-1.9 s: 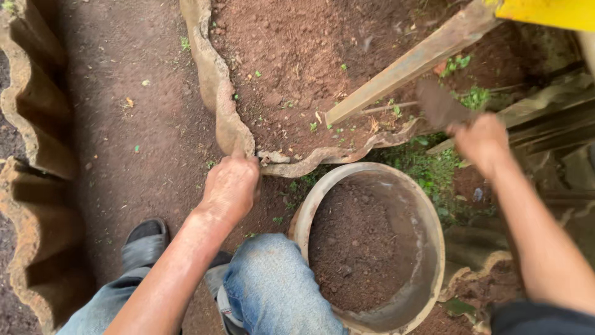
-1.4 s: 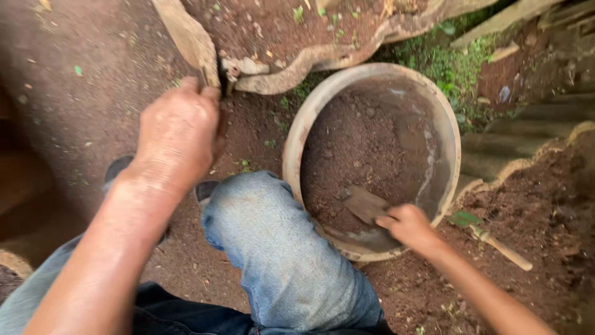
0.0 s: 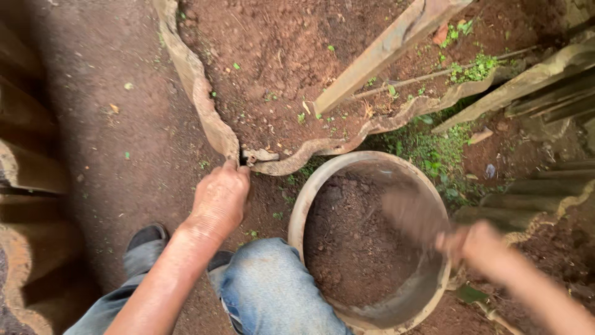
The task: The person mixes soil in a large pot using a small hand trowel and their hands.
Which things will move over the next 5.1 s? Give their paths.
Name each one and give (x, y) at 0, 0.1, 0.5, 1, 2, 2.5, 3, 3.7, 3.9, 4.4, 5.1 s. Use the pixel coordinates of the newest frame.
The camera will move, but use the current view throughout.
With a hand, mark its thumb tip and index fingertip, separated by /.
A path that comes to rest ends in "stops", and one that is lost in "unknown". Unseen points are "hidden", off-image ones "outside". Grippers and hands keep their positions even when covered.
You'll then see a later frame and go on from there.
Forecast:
soil-covered hand trowel with dark handle: (430, 233) (455, 119) (424, 231) (358, 250) (413, 284) (429, 284) (444, 281) (390, 288) (390, 288) (421, 244) (357, 239)
thin pale root strand: hidden hidden hidden hidden hidden (353, 221) (323, 207) (365, 212) (527, 197) hidden hidden
left hand: (240, 201)/(240, 175) (237, 206)/(237, 183) (239, 210)/(238, 185) (236, 195)/(230, 187) (304, 222)/(306, 195) (339, 211)/(347, 216) (315, 196)/(319, 194) (313, 219)/(325, 208) (297, 197)/(299, 183) (270, 193)/(268, 182) (251, 192)/(253, 183)
right hand: (434, 234)/(450, 249) (470, 132)/(473, 155) (434, 239)/(444, 239) (365, 261)/(373, 260) (419, 303)/(426, 293) (436, 304)/(436, 289) (456, 305)/(460, 302) (421, 208)/(414, 204) (441, 247)/(459, 262) (427, 252)/(430, 248) (356, 246)/(359, 251)

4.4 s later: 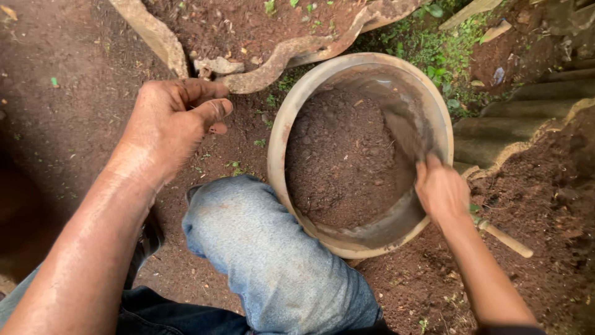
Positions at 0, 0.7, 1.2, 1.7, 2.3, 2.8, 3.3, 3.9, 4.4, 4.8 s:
soil-covered hand trowel with dark handle: (418, 156) (345, 157) (376, 152) (365, 129) (381, 145) (367, 145) (387, 186) (390, 171) (365, 157) (383, 185)
left hand: (226, 107)/(223, 93) (197, 108)/(200, 96) (187, 90)/(189, 79) (147, 94)/(150, 83) (175, 95)/(174, 87) (180, 101)/(177, 89) (173, 95)/(176, 77) (183, 98)/(181, 84) (208, 92)/(205, 76) (190, 101)/(185, 83)
right hand: (423, 164)/(427, 160) (345, 164)/(348, 169) (373, 153)/(383, 164) (359, 129)/(366, 145) (380, 150)/(383, 166) (362, 147)/(366, 160) (392, 187)/(394, 204) (387, 174)/(393, 188) (360, 159)/(363, 174) (388, 188)/(388, 201)

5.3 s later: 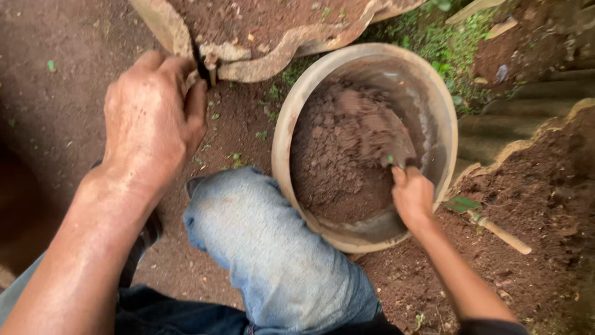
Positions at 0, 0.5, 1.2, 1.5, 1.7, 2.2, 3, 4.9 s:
soil-covered hand trowel with dark handle: (397, 161) (370, 157) (385, 166) (391, 177) (396, 176) (375, 159) (375, 159) hidden
left hand: (194, 86)/(191, 70) (198, 88)/(193, 71) (188, 100)/(178, 82) (205, 94)/(199, 74) (182, 108)/(176, 88) (182, 95)/(186, 81) (200, 94)/(192, 71) (204, 101)/(199, 86)
right hand: (397, 169)/(403, 179) (362, 161)/(364, 172) (384, 180)/(381, 189) (389, 181)/(390, 195) (394, 181)/(401, 199) (370, 93)/(373, 93) (349, 124)/(348, 124) unknown

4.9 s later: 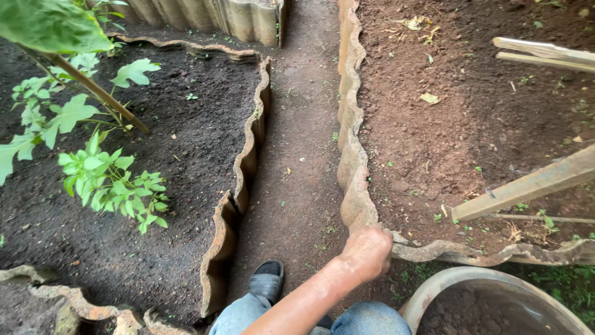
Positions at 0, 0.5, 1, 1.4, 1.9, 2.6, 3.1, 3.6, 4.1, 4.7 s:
left hand: (381, 256)/(381, 247) (381, 263)/(381, 252) (370, 253)/(368, 241) (383, 256)/(385, 244) (377, 256)/(377, 244) (374, 256)/(375, 243) (384, 255)/(386, 246) stops

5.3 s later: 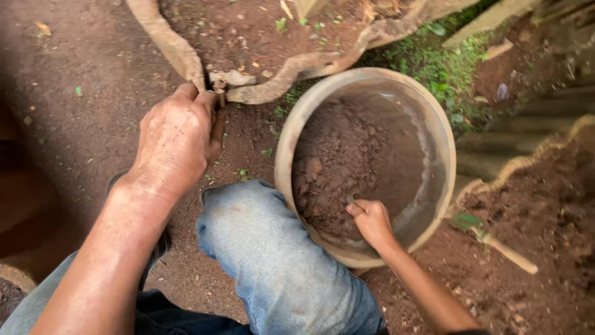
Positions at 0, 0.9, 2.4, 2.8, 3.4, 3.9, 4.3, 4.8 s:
soil-covered hand trowel with dark handle: (351, 200) (387, 204) (386, 208) (386, 208) (386, 208) (386, 208) (364, 241) (369, 195)
left hand: (215, 124)/(213, 107) (221, 128)/(218, 108) (220, 120)/(216, 108) (213, 128)/(206, 108) stops
right hand: (350, 205)/(353, 214) (383, 215)/(388, 229) (368, 181)/(364, 177) (458, 183)/(447, 172) (330, 195)/(326, 189) (407, 193)/(421, 187) (377, 253)/(377, 242) (380, 215)/(375, 221)

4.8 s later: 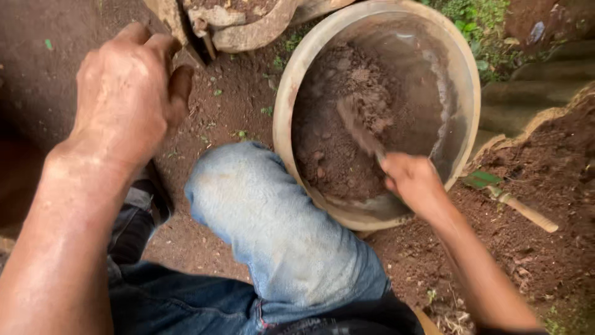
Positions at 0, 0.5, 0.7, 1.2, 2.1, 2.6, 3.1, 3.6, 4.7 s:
soil-covered hand trowel with dark handle: (376, 150) (331, 162) (371, 149) (336, 169) (357, 173) (386, 171) (343, 167) (397, 173) (415, 148)
left hand: (179, 77)/(171, 55) (181, 81)/(177, 62) (190, 71)/(184, 63) (190, 76)/(181, 60) (183, 78)/(176, 53) (186, 73)/(178, 57) (173, 78)/(162, 56) (192, 73)/(180, 47) (180, 70)/(167, 47)
right hand: (387, 172)/(381, 178) (336, 161)/(332, 162) (378, 162)/(373, 161) (344, 177)/(341, 182) (374, 178)/(374, 184) (396, 179)/(405, 186) (351, 173)/(347, 172) (409, 191)/(416, 195) (417, 165)/(417, 162)

